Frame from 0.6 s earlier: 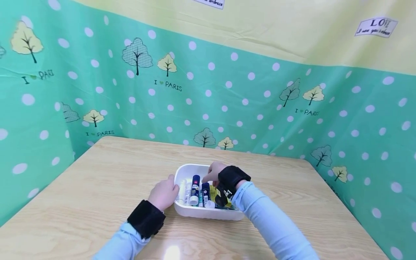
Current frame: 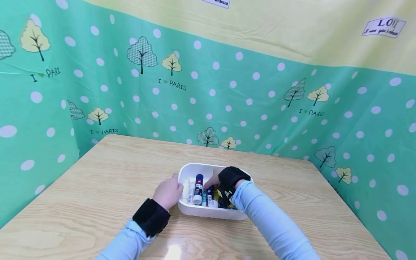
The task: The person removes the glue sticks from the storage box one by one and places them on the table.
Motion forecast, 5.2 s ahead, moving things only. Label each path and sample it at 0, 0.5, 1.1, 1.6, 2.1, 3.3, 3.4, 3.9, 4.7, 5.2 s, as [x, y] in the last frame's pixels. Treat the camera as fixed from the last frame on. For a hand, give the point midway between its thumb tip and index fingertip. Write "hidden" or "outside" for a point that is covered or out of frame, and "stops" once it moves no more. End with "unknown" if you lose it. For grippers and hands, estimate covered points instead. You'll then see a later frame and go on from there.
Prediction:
dark blue glue stick: [211, 195] [211, 195] [207, 191] [209, 181] [217, 176] [266, 191] [267, 192] [264, 196] stops
right hand: [206, 189] [205, 190] [202, 184] [203, 174] [211, 169] [263, 182] [263, 183] [261, 187] stops

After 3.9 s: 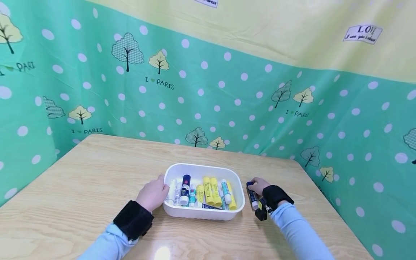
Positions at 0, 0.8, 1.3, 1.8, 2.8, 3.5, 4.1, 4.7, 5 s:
right hand: [249, 187] [248, 187] [248, 187] [248, 187] [250, 185] [232, 173] [219, 170] [184, 173] [183, 179]

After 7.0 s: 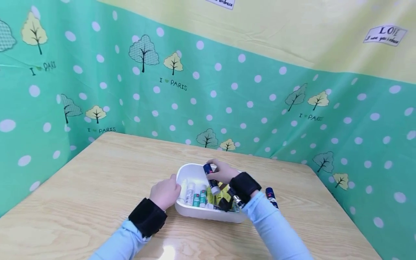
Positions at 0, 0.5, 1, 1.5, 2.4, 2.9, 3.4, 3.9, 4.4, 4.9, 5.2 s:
dark blue glue stick: [211, 179] [259, 182] [279, 194] [279, 200] [274, 200] [272, 200] [272, 199] [271, 199] stops
right hand: [205, 171] [255, 173] [276, 187] [278, 195] [274, 195] [272, 194] [271, 194] [272, 194] [262, 180] [227, 160] [217, 174]

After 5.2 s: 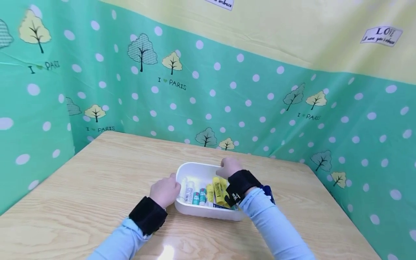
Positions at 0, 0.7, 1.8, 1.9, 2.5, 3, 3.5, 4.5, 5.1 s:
right hand: [218, 173] [213, 188] [215, 189] [215, 189] [214, 190] [212, 189] [210, 191] [210, 187] [217, 181]

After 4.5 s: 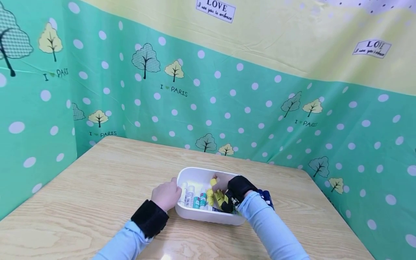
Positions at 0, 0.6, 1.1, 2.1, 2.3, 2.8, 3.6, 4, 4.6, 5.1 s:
yellow glue stick: [218, 191] [225, 189] [238, 187] [278, 199] [280, 203] [277, 205] [275, 204] stops
right hand: [210, 190] [217, 185] [232, 180] [275, 192] [277, 196] stops

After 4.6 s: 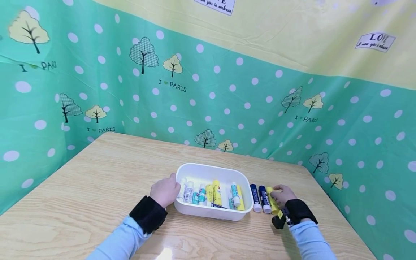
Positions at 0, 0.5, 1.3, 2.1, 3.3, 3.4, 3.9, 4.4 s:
right hand: [273, 194] [274, 192] [253, 171] [220, 162] [214, 188] stops

